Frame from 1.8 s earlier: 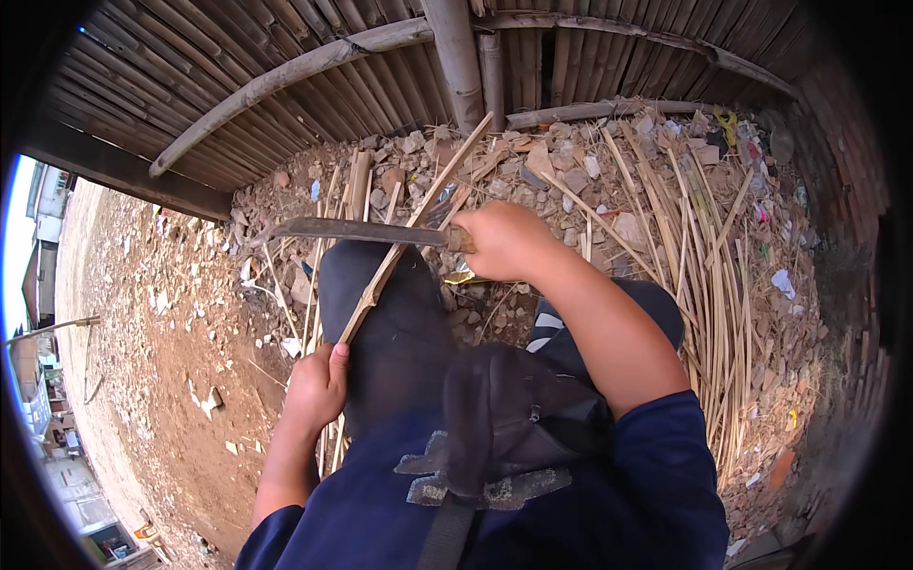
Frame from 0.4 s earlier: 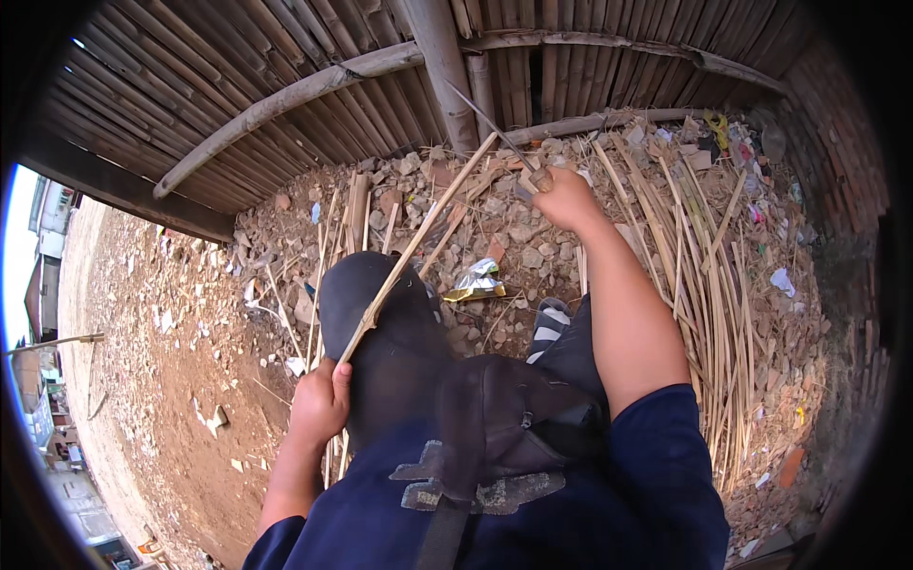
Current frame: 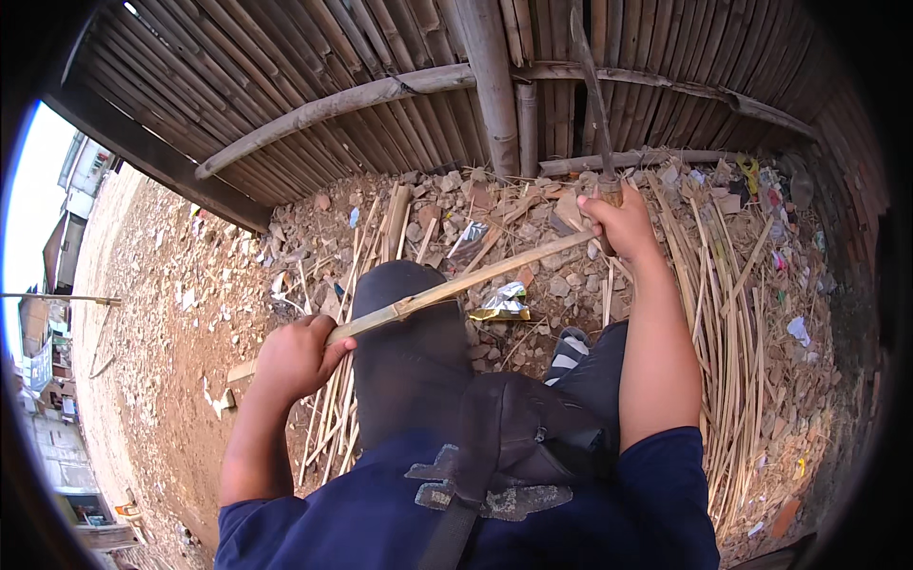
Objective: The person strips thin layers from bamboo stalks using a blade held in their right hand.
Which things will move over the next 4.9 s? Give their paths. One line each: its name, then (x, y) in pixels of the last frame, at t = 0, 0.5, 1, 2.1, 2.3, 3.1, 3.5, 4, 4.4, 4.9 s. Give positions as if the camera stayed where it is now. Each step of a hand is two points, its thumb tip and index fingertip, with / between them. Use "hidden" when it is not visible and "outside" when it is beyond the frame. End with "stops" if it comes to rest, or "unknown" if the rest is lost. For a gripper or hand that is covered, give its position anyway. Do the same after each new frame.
machete with wooden handle: (596, 103) (472, 178) (499, 131) (613, 86) (452, 174) (411, 275) (410, 285) (403, 301) (398, 302) (420, 246)
split bamboo strip: (421, 301) (431, 235) (462, 174) (490, 130) (451, 228) (438, 263) (433, 263) (445, 263) (442, 261) (438, 266)
left hand: (357, 339)/(327, 337) (405, 252)/(378, 207) (436, 181)/(388, 107) (432, 269)/(416, 259) (383, 328)/(360, 323) (394, 351)/(359, 357) (391, 352)/(358, 359) (396, 348)/(361, 355) (395, 345)/(360, 353) (385, 362)/(362, 374)
right hand: (584, 204)/(588, 199) (527, 281)/(516, 253) (524, 258)/(532, 242) (585, 186)/(593, 187) (532, 244)/(535, 217) (504, 291)/(496, 275) (503, 292)/(495, 281) (501, 292)/(492, 280) (499, 294)/(488, 280) (505, 284)/(496, 261)

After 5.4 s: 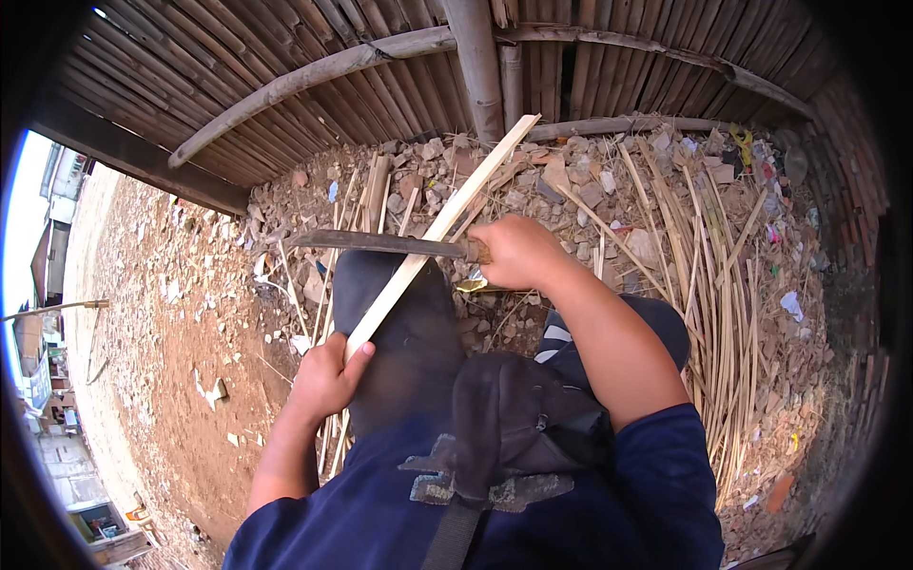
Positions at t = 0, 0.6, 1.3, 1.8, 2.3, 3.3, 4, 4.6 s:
machete with wooden handle: (389, 244) (413, 204) (456, 162) (429, 171) (428, 194) (443, 192) (405, 227) (490, 147)
left hand: (368, 342)/(344, 360) (367, 342)/(342, 360) (366, 339)/(342, 355) (364, 340)/(342, 357) (365, 344)/(341, 356) (354, 361)/(338, 371) (349, 367)/(338, 371) (355, 361)/(340, 366)
right hand: (494, 254)/(480, 232) (496, 244)/(491, 228) (517, 229)/(513, 214) (512, 231)/(508, 217) (519, 233)/(512, 215) (519, 251)/(510, 232) (506, 253)/(498, 231) (546, 212)/(544, 201)

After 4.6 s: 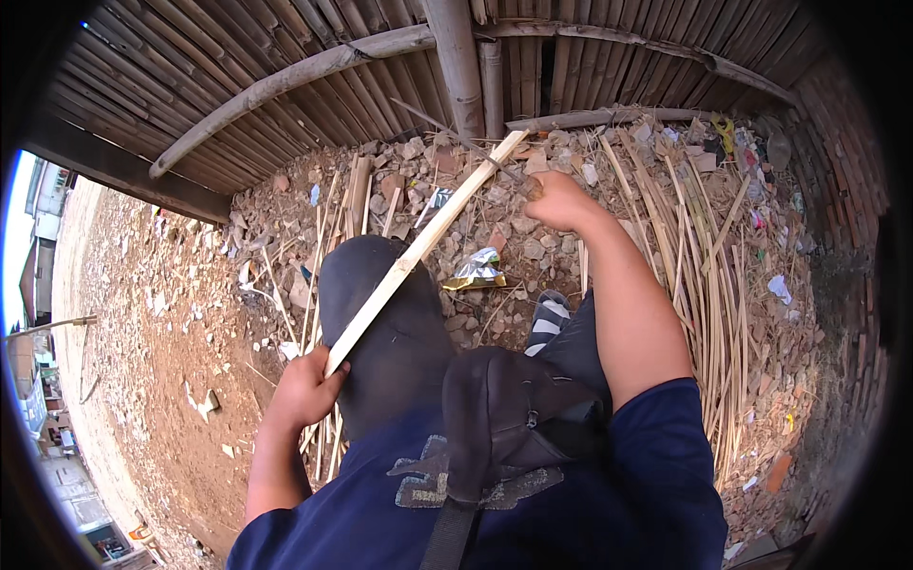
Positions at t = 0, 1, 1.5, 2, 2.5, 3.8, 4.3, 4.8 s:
machete with wooden handle: (468, 144) (440, 176) (471, 139) (481, 119) (438, 153) (417, 172) (407, 211) (419, 196)
right hand: (527, 207)/(524, 195) (534, 211)/(538, 187) (535, 196)/(544, 180) (553, 184)/(556, 161) (527, 205)/(526, 182) (512, 214)/(511, 195) (511, 225)/(513, 209) (527, 220)/(524, 202)

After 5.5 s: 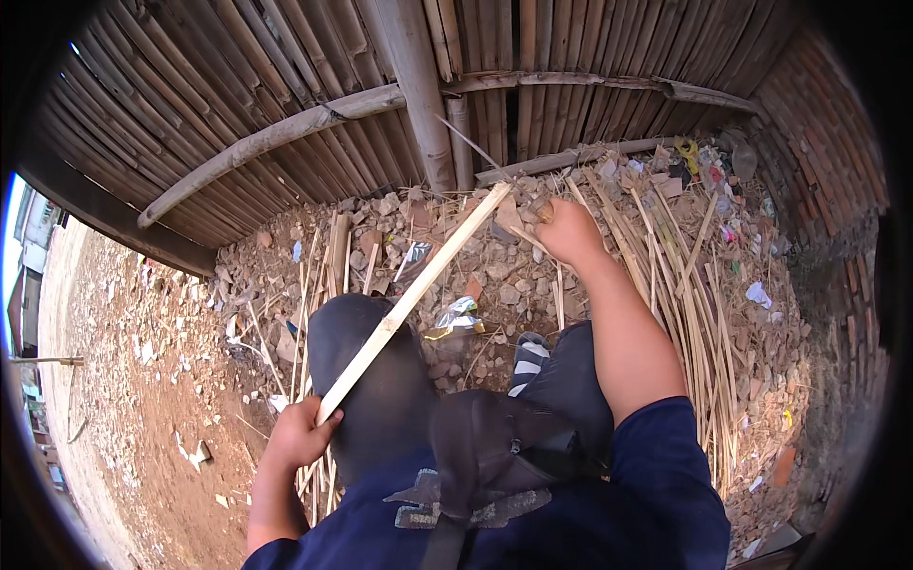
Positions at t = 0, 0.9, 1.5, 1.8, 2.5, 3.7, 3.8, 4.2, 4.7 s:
machete with wooden handle: (489, 161) (403, 277) (371, 312) (369, 300) (374, 278) (397, 231) (385, 257) (392, 247) (395, 236)
split bamboo strip: (402, 309) (402, 305) (389, 309) (385, 305) (383, 302) (383, 295) stops
right hand: (543, 223)/(546, 209) (501, 289)/(500, 272) (466, 308)/(463, 290) (461, 307)/(458, 290) (465, 291)/(462, 276) (486, 265)/(487, 248) (478, 274)/(479, 255) (484, 273)/(485, 258) (484, 267)/(482, 250)

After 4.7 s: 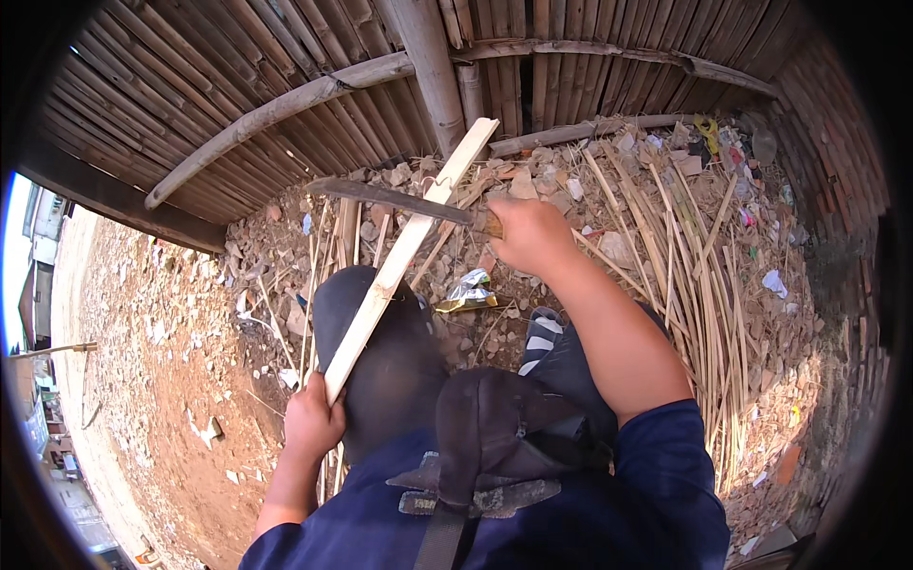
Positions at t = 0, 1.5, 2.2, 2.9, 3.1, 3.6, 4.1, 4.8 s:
machete with wooden handle: (407, 204) (406, 216) (431, 183) (520, 109) (527, 90) (430, 158) (413, 239) (415, 221)
split bamboo strip: (397, 264) (386, 277) (376, 282) (363, 283) (379, 281) (378, 288) (413, 283) (410, 276)
left hand: (339, 392)/(323, 389) (317, 399)/(305, 396) (303, 397)/(290, 395) (304, 410)/(284, 416) (308, 402)/(290, 411) (329, 413)/(316, 418) (355, 396)/(324, 397) (361, 391)/(327, 397)
right hand: (500, 238)/(498, 219) (503, 232)/(502, 212) (516, 224)/(512, 209) (552, 191)/(555, 174) (552, 180)/(563, 162) (519, 209)/(517, 182) (505, 258)/(496, 243) (513, 249)/(504, 236)

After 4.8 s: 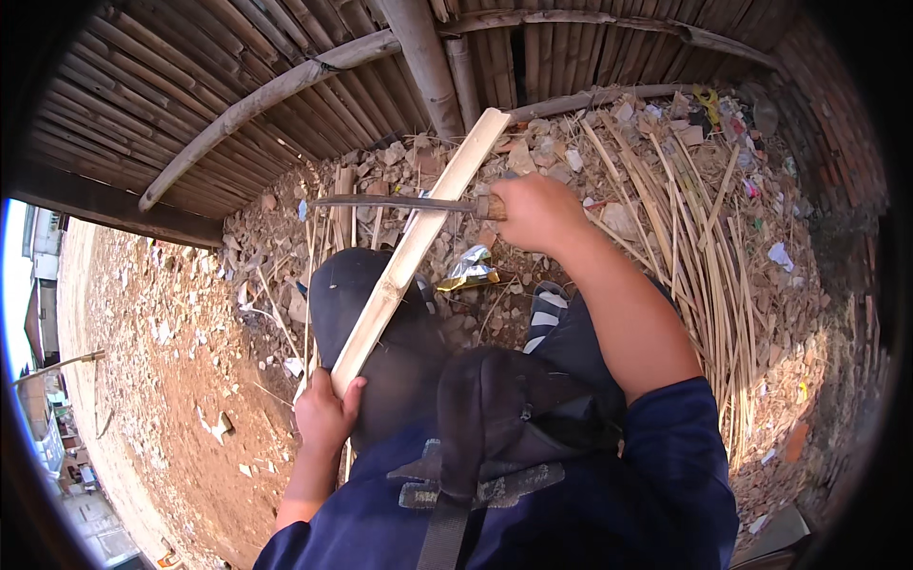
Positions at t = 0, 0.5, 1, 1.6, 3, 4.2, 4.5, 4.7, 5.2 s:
machete with wooden handle: (407, 204) (425, 177) (452, 159) (450, 151) (419, 171) (445, 148) (388, 236) (446, 154) (478, 115)
right hand: (510, 227)/(500, 214) (515, 212)/(510, 199) (536, 195)/(531, 179) (541, 187)/(537, 172) (504, 211)/(504, 188) (511, 204)/(509, 188) (492, 230)/(489, 215) (515, 199)/(513, 184) (533, 183)/(530, 159)

